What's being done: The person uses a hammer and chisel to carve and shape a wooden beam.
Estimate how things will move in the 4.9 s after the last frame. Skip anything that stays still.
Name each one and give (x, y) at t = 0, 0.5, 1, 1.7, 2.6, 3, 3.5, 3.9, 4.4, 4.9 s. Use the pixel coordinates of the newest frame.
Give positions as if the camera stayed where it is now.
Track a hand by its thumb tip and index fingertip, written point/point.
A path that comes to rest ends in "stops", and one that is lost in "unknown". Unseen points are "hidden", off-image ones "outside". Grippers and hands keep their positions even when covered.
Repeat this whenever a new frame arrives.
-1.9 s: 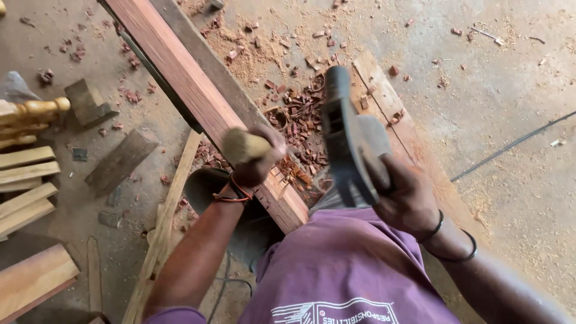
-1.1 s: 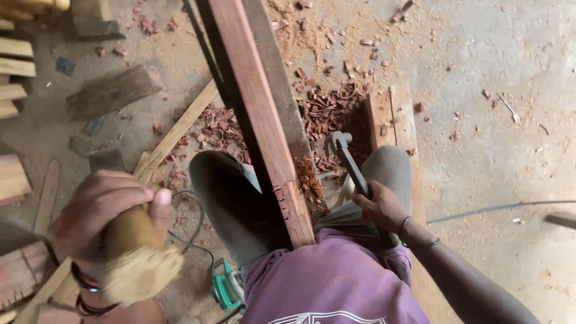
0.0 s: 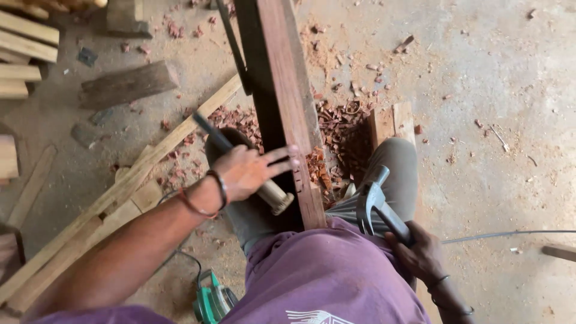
metal claw hammer: (385, 212) (387, 199) (398, 197) stops
wooden-handled chisel: (263, 186) (79, 152) (224, 167) (177, 202) (262, 145) (352, 156) (364, 160) (360, 158) (357, 159) (352, 155)
left hand: (256, 171)/(286, 164) (141, 150)/(141, 142) (239, 186)/(235, 184) (203, 205)/(195, 197) (315, 169)/(295, 141) (362, 187)/(364, 172) (360, 182)/(365, 168) (358, 179)/(363, 166) (356, 180)/(358, 169) (351, 177)/(354, 163)
right hand: (389, 236)/(403, 238) (380, 216)/(383, 221) (389, 212)/(391, 214) (388, 213)/(393, 214) (390, 214)/(395, 216) (392, 211)/(397, 213) (391, 206)/(396, 209) stops

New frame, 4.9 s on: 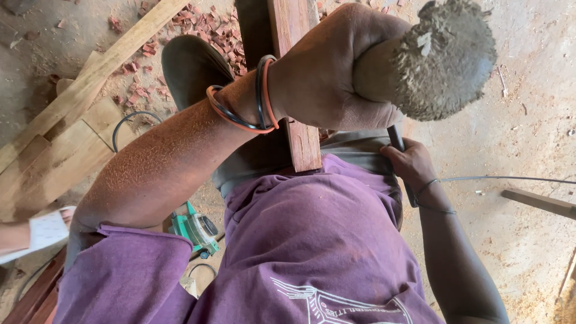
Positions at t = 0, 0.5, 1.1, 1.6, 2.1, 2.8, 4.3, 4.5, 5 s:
metal claw hammer: (395, 138) (394, 136) (394, 136) (392, 134) (393, 132) (414, 119) (486, 56) (489, 42) (499, 27)
wooden-handled chisel: (405, 68) (405, 62) (402, 62) (399, 59) (395, 58) (367, 65) (294, 52) (308, 30) (323, 56)
left hand: (392, 108)/(404, 85) (382, 97)/(403, 75) (378, 99)/(397, 75) (373, 97)/(391, 68) (371, 99)/(390, 56) (360, 117)/(377, 54) (333, 85)/(357, 34) (348, 96)/(372, 30) (352, 106)/(370, 77)
right hand: (385, 148)/(388, 153) (384, 147)/(386, 151) (384, 146)/(386, 150) (382, 145)/(384, 148) (383, 143)/(386, 148) (399, 139)/(402, 141) (505, 160)/(532, 117) (504, 152)/(545, 108) (532, 146)/outside

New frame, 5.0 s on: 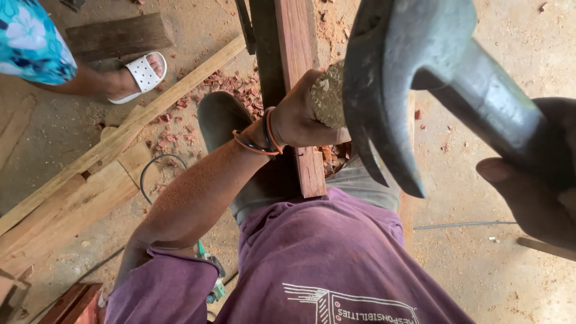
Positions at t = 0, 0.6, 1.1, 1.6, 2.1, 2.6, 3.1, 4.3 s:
metal claw hammer: (455, 81) (402, 118) (390, 125) (397, 121) (458, 96) (454, 99) (449, 99) (456, 102)
wooden-handled chisel: (328, 99) hidden hidden (316, 104) (352, 91) (356, 90) (355, 93) (346, 105)
left hand: (350, 134)/(362, 113) (352, 139)/(365, 108) (344, 140)/(358, 104) (340, 137)/(350, 103) (363, 112)/(359, 90) (372, 120)/(376, 105) (368, 124)/(378, 103) (357, 135)/(369, 114)
right hand: (494, 166)/(522, 136) (446, 185)/(474, 143) (447, 175)/(482, 128) (439, 186)/(464, 149) (476, 177)/(506, 142) (473, 174)/(497, 145) (468, 175)/(492, 143) (477, 182)/(502, 147)

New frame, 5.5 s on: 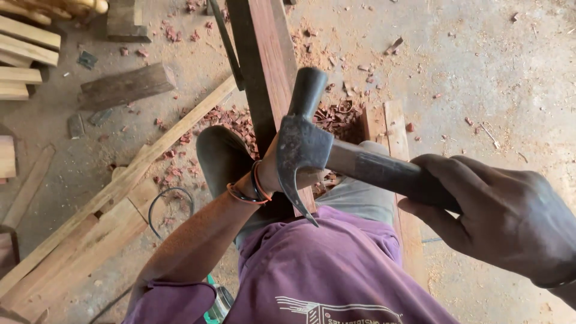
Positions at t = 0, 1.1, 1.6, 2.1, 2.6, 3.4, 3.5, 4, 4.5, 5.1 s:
metal claw hammer: (347, 160) (411, 131) (407, 132) (410, 130) (405, 129) (393, 136) (393, 137) (351, 147) (338, 159) (335, 153)
wooden-handled chisel: hidden (305, 126) (313, 140) (314, 135) (313, 133) (308, 138) (306, 139) hidden hidden (295, 172)
left hand: (301, 133)/(330, 136) (325, 145)/(323, 118) (328, 169)/(336, 149) (328, 160)/(332, 150) (328, 159)/(331, 146) (327, 164)/(331, 151) (327, 166)/(333, 149) (327, 162)/(331, 144) (298, 159)/(300, 147) (336, 164)/(338, 147)
right hand: (408, 211)/(417, 168) (446, 199)/(461, 164) (439, 198)/(453, 161) (438, 197)/(451, 164) (435, 196)/(448, 163) (432, 199)/(445, 166) (436, 201)/(451, 162) (405, 204)/(417, 160) (400, 216)/(415, 165) (395, 226)/(401, 184)

